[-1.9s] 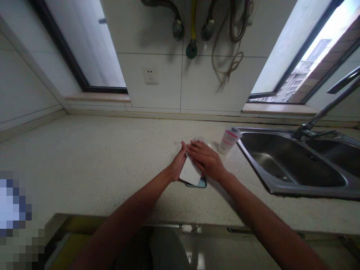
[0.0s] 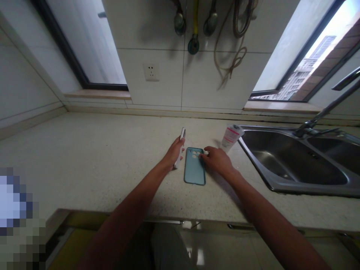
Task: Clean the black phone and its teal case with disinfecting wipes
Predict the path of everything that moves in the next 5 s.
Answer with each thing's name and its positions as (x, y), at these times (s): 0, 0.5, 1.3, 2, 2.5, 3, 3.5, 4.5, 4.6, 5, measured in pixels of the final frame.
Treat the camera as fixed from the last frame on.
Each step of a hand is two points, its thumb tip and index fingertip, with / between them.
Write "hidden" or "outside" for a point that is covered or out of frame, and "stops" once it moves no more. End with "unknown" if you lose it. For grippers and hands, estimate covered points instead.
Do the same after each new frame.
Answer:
phone with black screen and white back: (180, 148) (184, 157) (184, 157) (183, 159) (187, 159) (187, 156) (187, 154) (184, 148) (183, 149) (177, 153)
teal phone case: (195, 166) (193, 167) (191, 163) (185, 160) (187, 161) (187, 158) (187, 157) (184, 150) (184, 151) (177, 155)
left hand: (184, 138)/(185, 138) (196, 155)/(183, 140) (188, 151)/(185, 141) (190, 148)/(181, 138) (192, 148)/(184, 142) (186, 136)/(187, 143) (183, 136)/(184, 141) (174, 132)/(177, 134) (175, 132)/(176, 137) (173, 134)/(174, 138)
right hand: (202, 155)/(204, 152) (198, 153)/(197, 149) (194, 149)/(197, 151) (191, 150)/(189, 147) (187, 163)/(187, 143) (187, 160)/(189, 141) (187, 159)/(187, 144) (186, 164)/(186, 153) (186, 163)/(185, 155) (183, 162)/(187, 166)

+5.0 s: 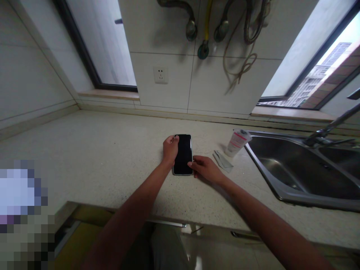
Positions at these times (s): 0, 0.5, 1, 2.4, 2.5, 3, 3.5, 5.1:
phone with black screen and white back: (183, 154) (182, 159) (177, 163) (176, 162) (176, 162) (176, 163) (183, 157) (191, 149)
teal phone case: (183, 157) (182, 160) (177, 165) (176, 163) (176, 163) (177, 164) (184, 158) (192, 150)
left hand: (179, 136)/(180, 140) (195, 151)/(180, 136) (182, 153)/(181, 145) (186, 149)/(175, 138) (186, 153)/(168, 139) (183, 156)/(170, 148) (192, 146)/(177, 140) (187, 139)/(188, 146)
right hand: (188, 164)/(192, 169) (186, 168)/(193, 173) (194, 161)/(192, 165) (217, 144)/(221, 156) (214, 146)/(217, 157) (209, 155)/(208, 159) (204, 154)/(204, 160) unknown

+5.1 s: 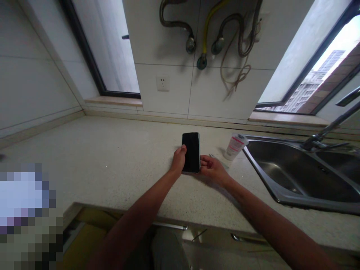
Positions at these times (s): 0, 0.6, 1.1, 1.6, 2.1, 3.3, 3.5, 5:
phone with black screen and white back: (191, 152) (196, 147) (194, 146) (186, 148) (187, 153) (181, 148) (179, 144) (171, 158)
teal phone case: (192, 153) (198, 148) (199, 147) (187, 148) (188, 151) (208, 146) (202, 149) (196, 165)
left hand: (187, 143)/(188, 150) (205, 162)/(196, 147) (201, 162)/(194, 148) (196, 161)/(195, 154) (192, 164)/(195, 162) (185, 157)/(187, 148) (181, 152)/(176, 139) (182, 157)/(171, 149)

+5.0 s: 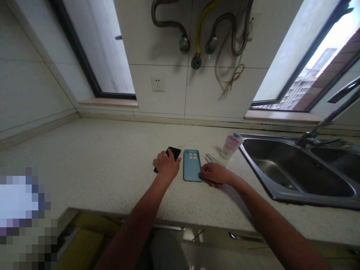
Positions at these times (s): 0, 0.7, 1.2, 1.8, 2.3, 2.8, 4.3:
teal phone case: (192, 165) (193, 165) (192, 168) (191, 173) stops
white folded wipe: (213, 159) (211, 157) (209, 156) (209, 157) (206, 157) (201, 157) (199, 165)
white and pink tube: (231, 146) (231, 146) (231, 146) (231, 146) (231, 146) (232, 146) (207, 154)
left hand: (178, 158)/(168, 150) (198, 171)/(200, 164) (196, 165)/(200, 161) (195, 162)/(199, 158) (205, 159)/(201, 161) (203, 158)/(201, 154) (197, 156)/(195, 156)
right hand: (200, 176)/(205, 179) (210, 160)/(212, 157) (212, 155)/(211, 158) (211, 152)/(211, 157) (205, 154)/(203, 158) (240, 138)/(236, 136) (201, 158)/(200, 156)

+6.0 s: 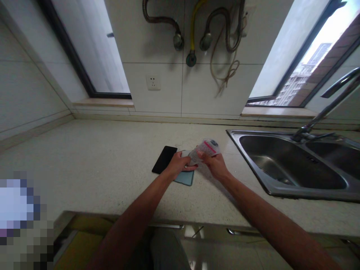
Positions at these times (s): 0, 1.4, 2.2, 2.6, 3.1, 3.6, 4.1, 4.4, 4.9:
white folded wipe: (186, 157) (192, 164) (186, 161) (186, 160) (184, 160) (184, 163) (186, 165) (187, 165) (182, 160)
white and pink tube: (204, 151) (216, 148) (205, 158) (207, 158) (218, 144) (214, 145) (211, 150) (208, 152) (231, 139)
left hand: (193, 162)/(193, 156) (193, 160)/(197, 157) (189, 156)/(191, 151) (189, 155)/(191, 150) (187, 148)/(182, 152) (191, 154)/(183, 153) (194, 157)/(185, 158) (193, 156)/(185, 158) (187, 148)/(182, 151)
right hand: (199, 152)/(200, 150) (207, 151)/(208, 144) (196, 164)/(197, 151) (197, 165)/(198, 152) (225, 137)/(220, 139) (212, 142)/(211, 143) (201, 152)/(202, 148) (199, 156)/(201, 146) (222, 139)/(227, 142)

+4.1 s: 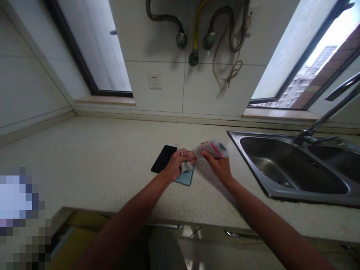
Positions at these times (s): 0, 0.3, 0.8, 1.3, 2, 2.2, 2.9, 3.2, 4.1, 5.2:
teal phone case: (185, 173) (185, 173) (185, 173) (185, 173) (185, 173) (185, 173) (186, 169) (197, 161) (190, 168) (188, 165)
white folded wipe: (186, 164) (186, 164) (182, 159) (183, 157) (194, 156) (198, 155) (206, 153) (204, 149) (214, 149) (183, 162)
white and pink tube: (211, 150) (208, 152) (232, 140) (230, 143) stops
left hand: (194, 157)/(184, 157) (193, 156)/(184, 157) (187, 148)/(182, 151) (184, 145)/(183, 148) (195, 152)/(196, 150) (191, 150)/(191, 148) (182, 158)/(180, 161) (187, 152)/(185, 155) (175, 142)/(194, 152) (178, 141)/(194, 145)
right hand: (201, 153)/(203, 148) (199, 156)/(202, 146) (222, 140)/(228, 143) (227, 138)/(236, 130) (193, 160)/(197, 166) (200, 152)/(201, 157) (208, 145)/(209, 148) (204, 148)/(203, 149) (216, 141)/(217, 146) (187, 173)/(180, 170)

